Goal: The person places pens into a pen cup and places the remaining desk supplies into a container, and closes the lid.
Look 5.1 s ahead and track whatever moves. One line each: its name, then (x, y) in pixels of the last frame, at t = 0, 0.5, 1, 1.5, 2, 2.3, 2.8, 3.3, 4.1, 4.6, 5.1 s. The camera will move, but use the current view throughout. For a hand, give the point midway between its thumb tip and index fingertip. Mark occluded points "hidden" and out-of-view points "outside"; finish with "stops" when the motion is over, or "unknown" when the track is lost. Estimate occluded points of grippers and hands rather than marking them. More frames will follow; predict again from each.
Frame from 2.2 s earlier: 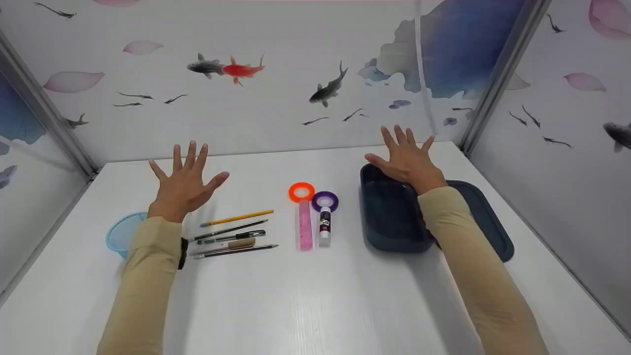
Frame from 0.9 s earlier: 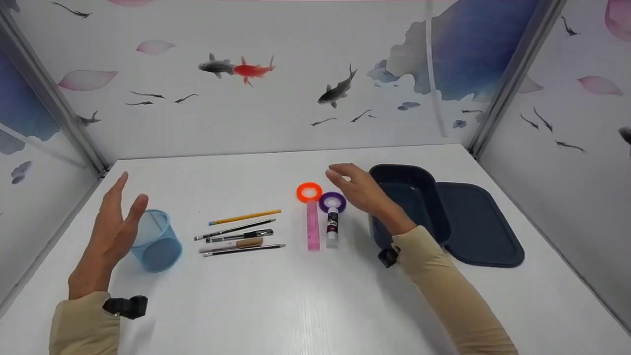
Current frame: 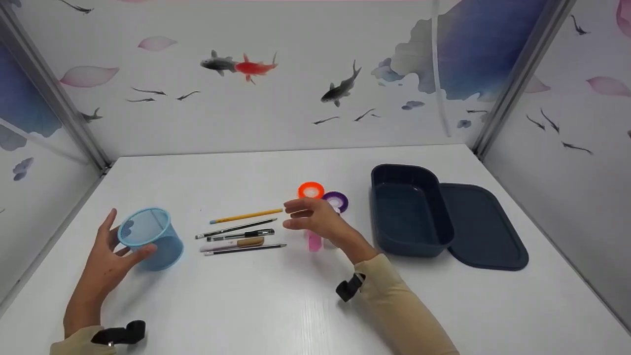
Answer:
dark pencil with eraser tip: (246, 249) (246, 249) (246, 249) (246, 252) (246, 252) (247, 252) (247, 250) (246, 247) (240, 233) (232, 232) (204, 222)
right hand: (290, 216) (281, 230) (270, 242) (274, 242) (278, 250) (282, 250) (279, 247) (279, 243) (265, 209) (246, 194) (214, 186)

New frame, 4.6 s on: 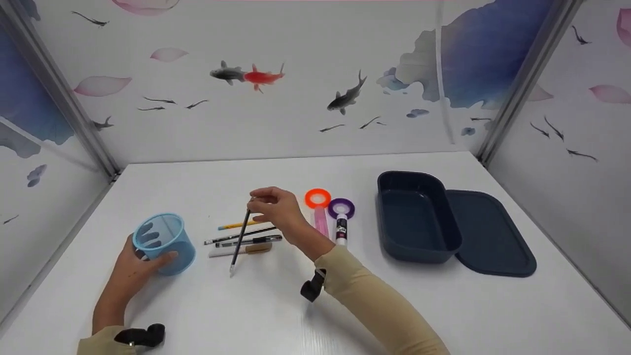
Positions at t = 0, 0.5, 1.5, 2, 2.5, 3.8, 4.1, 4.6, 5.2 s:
dark pencil with eraser tip: (241, 238) (214, 228) (178, 195) (175, 216) (174, 229) stops
right hand: (256, 200) (224, 192) (189, 165) (189, 188) (188, 206) (220, 217) (234, 225) (251, 226) (262, 236)

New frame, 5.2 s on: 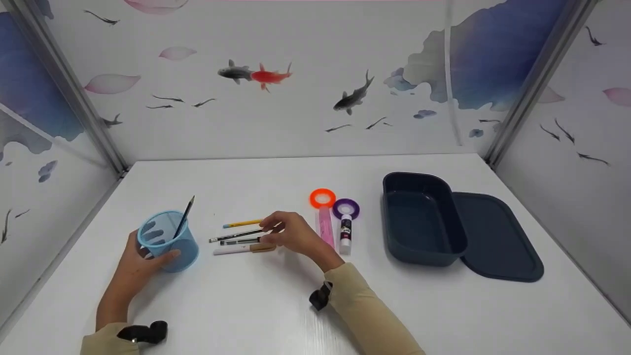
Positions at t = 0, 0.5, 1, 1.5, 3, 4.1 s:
white marker with tan cap: (245, 249) (245, 249) (245, 249) (245, 249) (249, 252) (258, 233)
right hand: (267, 235) (273, 241) (275, 247) (275, 247) (279, 250) (276, 205)

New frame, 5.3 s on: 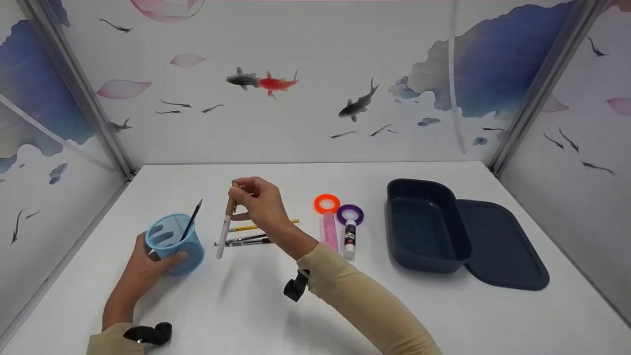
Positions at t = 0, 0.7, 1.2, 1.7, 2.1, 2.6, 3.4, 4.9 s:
white marker with tan cap: (226, 225) (192, 208) (193, 216) (185, 234) stops
right hand: (237, 188) (211, 173) (209, 188) (197, 211) (205, 209) (236, 201) (276, 209) (287, 232)

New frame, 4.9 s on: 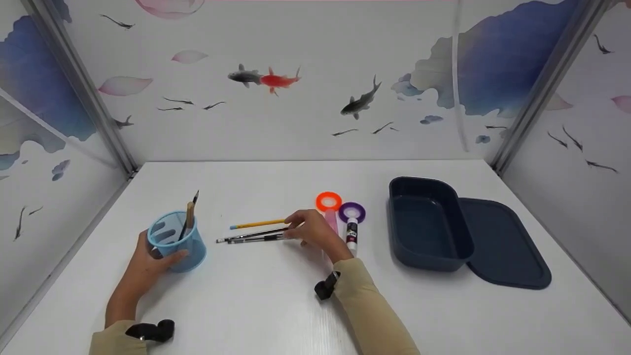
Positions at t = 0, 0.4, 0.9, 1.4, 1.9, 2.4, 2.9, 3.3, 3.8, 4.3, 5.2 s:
clear gel pen with black cap: (259, 239) (259, 239) (261, 238) (263, 239) (261, 235) (266, 231) (282, 234) (275, 228) (262, 220) (244, 218) (205, 206)
right hand: (289, 230) (291, 234) (291, 238) (292, 239) (289, 234) (288, 214) (291, 202) (287, 196) (279, 189) (267, 186) (234, 179)

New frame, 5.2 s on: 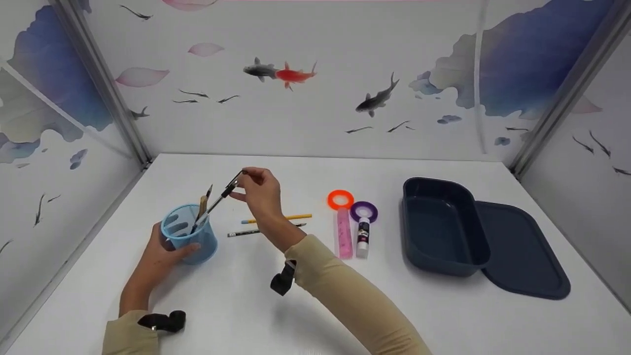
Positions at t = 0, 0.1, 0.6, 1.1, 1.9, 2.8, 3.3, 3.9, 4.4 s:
clear gel pen with black cap: (218, 200) (215, 203) (207, 210) (204, 217) (202, 223) stops
dark pencil with eraser tip: (257, 232) (257, 232) (257, 232) (257, 232) (257, 232) (257, 232) (268, 233) (274, 236) (277, 234)
right hand: (247, 175) (242, 175) (223, 185) (219, 195) (231, 200) (285, 210) (296, 221) (302, 232) (305, 233)

